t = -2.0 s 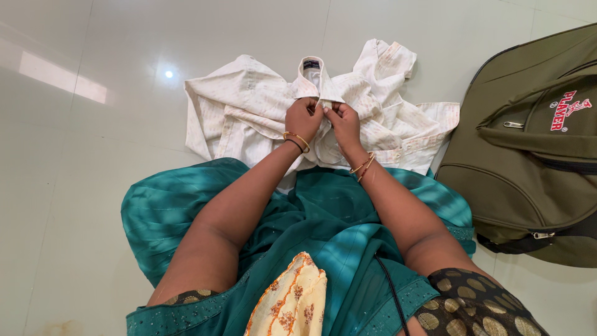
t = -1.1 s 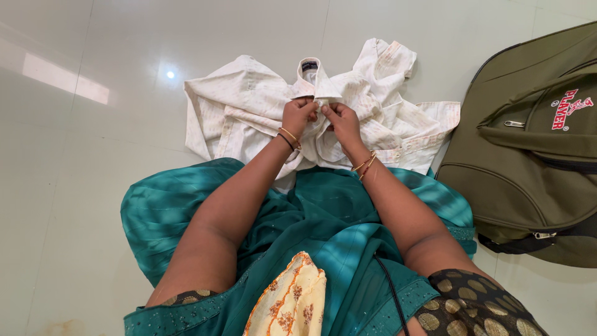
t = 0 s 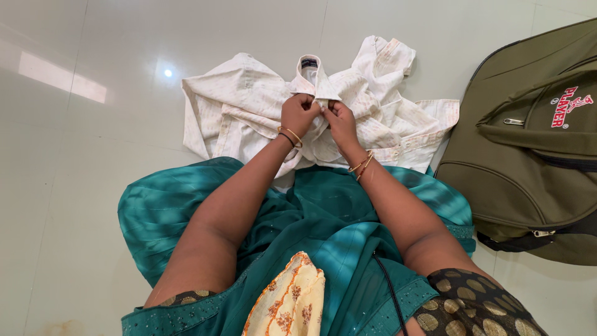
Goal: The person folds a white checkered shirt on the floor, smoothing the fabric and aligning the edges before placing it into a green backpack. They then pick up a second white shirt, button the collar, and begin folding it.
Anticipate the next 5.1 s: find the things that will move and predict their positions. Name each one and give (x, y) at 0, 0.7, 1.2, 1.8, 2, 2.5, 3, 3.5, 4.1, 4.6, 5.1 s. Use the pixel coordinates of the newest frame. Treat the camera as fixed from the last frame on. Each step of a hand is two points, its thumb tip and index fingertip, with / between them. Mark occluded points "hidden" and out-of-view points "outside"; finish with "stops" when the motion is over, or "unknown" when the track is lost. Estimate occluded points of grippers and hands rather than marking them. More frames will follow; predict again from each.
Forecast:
left hand: (318, 104)/(314, 106) (319, 100)/(318, 99) (324, 105)/(325, 98) (325, 106)/(321, 100) (313, 95)/(311, 88) (317, 93)/(313, 93) (324, 106)/(323, 102) (327, 109)/(321, 108) (325, 107)/(321, 103) (320, 103)/(314, 105) (328, 107)/(325, 106)
right hand: (323, 107)/(319, 103) (325, 107)/(327, 104) (328, 101)/(329, 100) (352, 85)/(348, 77) (337, 94)/(339, 91) (332, 97)/(331, 100) (329, 103)/(326, 100) (330, 104)/(329, 101) (329, 103)/(340, 96) (327, 104)/(343, 97) (332, 100)/(345, 94)

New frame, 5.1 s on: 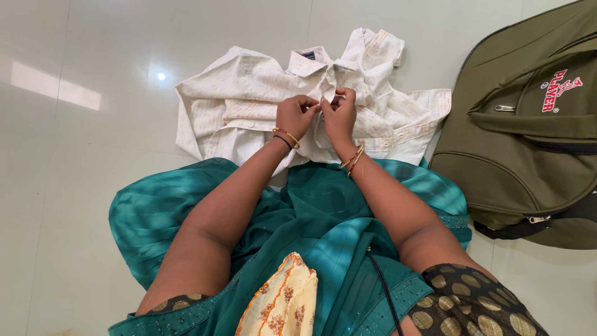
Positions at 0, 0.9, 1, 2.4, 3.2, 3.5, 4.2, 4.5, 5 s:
left hand: (318, 106)/(315, 105) (311, 100)/(306, 103) (310, 99)/(306, 101) (314, 101)/(313, 111) (314, 98)/(311, 109) (312, 94)/(310, 106) (315, 99)/(313, 105) (315, 96)/(314, 98) (319, 103)/(318, 99)
right hand: (323, 98)/(336, 92) (316, 101)/(322, 92) (319, 100)/(321, 93) (315, 108)/(309, 98) (316, 107)/(316, 94) (316, 105)/(319, 90) (326, 95)/(315, 95) (319, 97)/(314, 96) (356, 76)/(353, 74)

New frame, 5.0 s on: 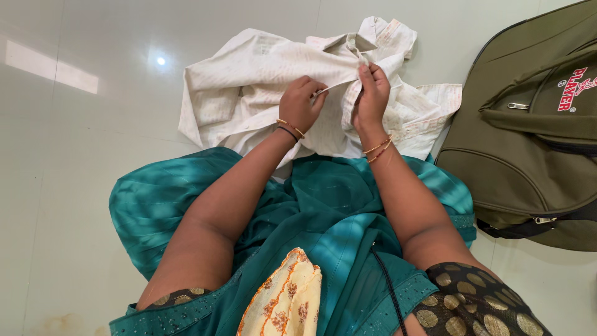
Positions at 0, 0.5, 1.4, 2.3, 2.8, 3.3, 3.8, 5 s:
left hand: (326, 93)/(324, 89) (312, 81)/(311, 80) (327, 86)/(329, 78) (312, 80)/(307, 81) (328, 88)/(321, 89) (322, 89)/(318, 91) (318, 88)/(314, 88) (317, 99)/(316, 99)
right hand: (365, 66)/(361, 63) (336, 76)/(351, 79) (335, 87)/(332, 79) (326, 95)/(333, 83) (332, 87)/(348, 77) (330, 87)/(339, 80) (328, 100)/(332, 97) (324, 97)/(326, 104)

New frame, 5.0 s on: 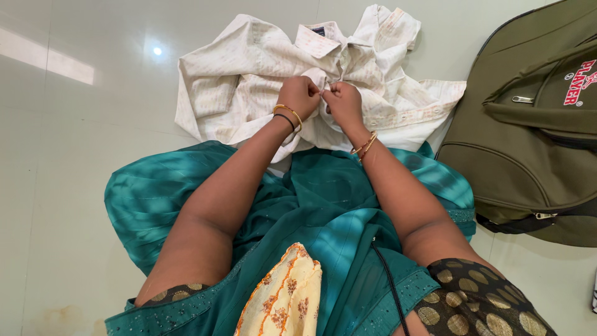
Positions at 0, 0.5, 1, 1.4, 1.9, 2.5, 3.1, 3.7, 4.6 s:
left hand: (316, 94)/(314, 94) (317, 87)/(312, 88) (318, 84)/(317, 86) (321, 84)/(320, 89) (316, 81)/(318, 84) (318, 81)/(316, 83) (316, 77)/(319, 84) (317, 77)/(318, 82) (304, 71)/(305, 73)
right hand: (323, 92)/(325, 99) (322, 89)/(324, 87) (323, 86)/(323, 87) (320, 89)/(323, 88) (319, 91)/(327, 80) (320, 89)/(333, 79) (319, 85)/(324, 80) (321, 86)/(320, 88) (321, 86)/(328, 83)

